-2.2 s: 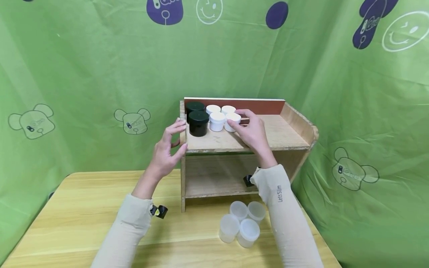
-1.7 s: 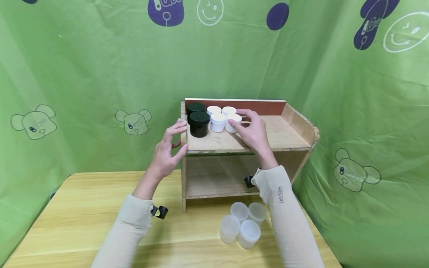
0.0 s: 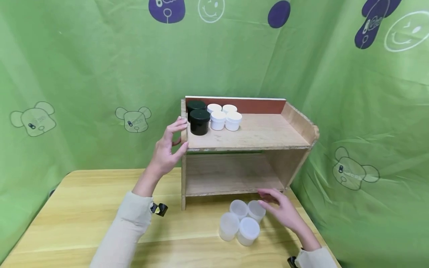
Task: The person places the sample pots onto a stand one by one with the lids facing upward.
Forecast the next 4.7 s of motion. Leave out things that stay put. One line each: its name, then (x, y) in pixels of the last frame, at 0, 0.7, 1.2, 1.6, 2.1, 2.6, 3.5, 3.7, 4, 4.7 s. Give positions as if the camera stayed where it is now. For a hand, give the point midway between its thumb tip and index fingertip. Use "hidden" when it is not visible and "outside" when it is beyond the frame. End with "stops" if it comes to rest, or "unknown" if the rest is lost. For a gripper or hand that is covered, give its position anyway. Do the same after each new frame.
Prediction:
translucent plastic pot with lid: (256, 211) (256, 211) (257, 212) (260, 210) (260, 206) (260, 197) (258, 161) (261, 152) (265, 140) (263, 114)
right hand: (268, 195) (267, 206) (267, 207) (271, 204) (272, 200) (272, 191) (272, 154) (275, 144) (279, 132) (276, 106)

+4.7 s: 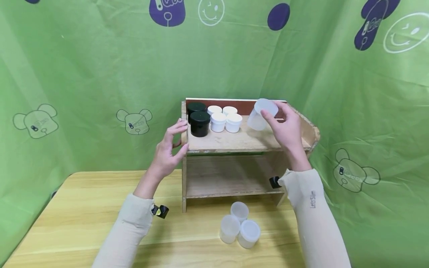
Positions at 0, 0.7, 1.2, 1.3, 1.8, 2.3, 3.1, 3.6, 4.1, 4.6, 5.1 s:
translucent plastic pot with lid: (262, 115) (253, 109) (250, 113) stops
right hand: (276, 107) (266, 101) (261, 105) (261, 105) (260, 105) (260, 106) (261, 105) (266, 101) (267, 106) (265, 150) (265, 187)

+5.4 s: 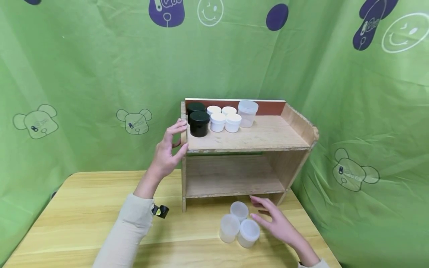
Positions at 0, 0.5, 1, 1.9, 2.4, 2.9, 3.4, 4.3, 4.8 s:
translucent plastic pot with lid: (248, 233) (248, 233) (250, 232) (254, 210) (259, 193) (266, 171) (275, 140) (264, 120) (260, 121)
right hand: (261, 204) (257, 224) (257, 222) (261, 202) (265, 185) (274, 164) (283, 132) (275, 111) (270, 113)

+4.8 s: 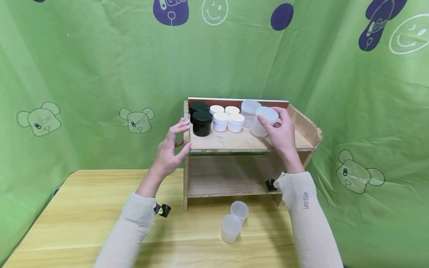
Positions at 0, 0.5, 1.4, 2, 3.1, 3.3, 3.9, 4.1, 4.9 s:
right hand: (274, 113) (270, 114) (267, 116) (267, 116) (271, 114) (275, 113) (279, 140) (270, 159) (250, 202)

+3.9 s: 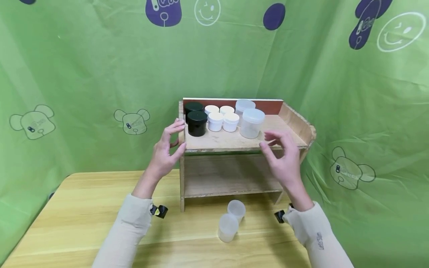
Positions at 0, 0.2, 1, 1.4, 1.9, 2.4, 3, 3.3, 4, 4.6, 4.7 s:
translucent plastic pot with lid: (236, 211) (236, 211) (236, 211) (236, 211) (237, 213) (238, 213) (243, 207) (244, 204) (258, 188) (277, 164) (280, 157)
right hand: (272, 138) (264, 157) (246, 200) (247, 206) (246, 208) (247, 208) (252, 199) (254, 195) (268, 179) (289, 155) (293, 148)

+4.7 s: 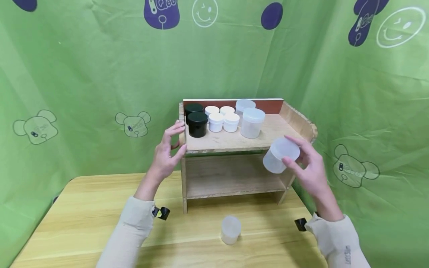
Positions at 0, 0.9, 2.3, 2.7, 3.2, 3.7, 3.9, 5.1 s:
translucent plastic pot with lid: (281, 155) (282, 110) (265, 109) stops
right hand: (294, 146) (296, 100) (277, 100) (274, 103) (274, 104) (274, 104) (274, 104) (291, 118)

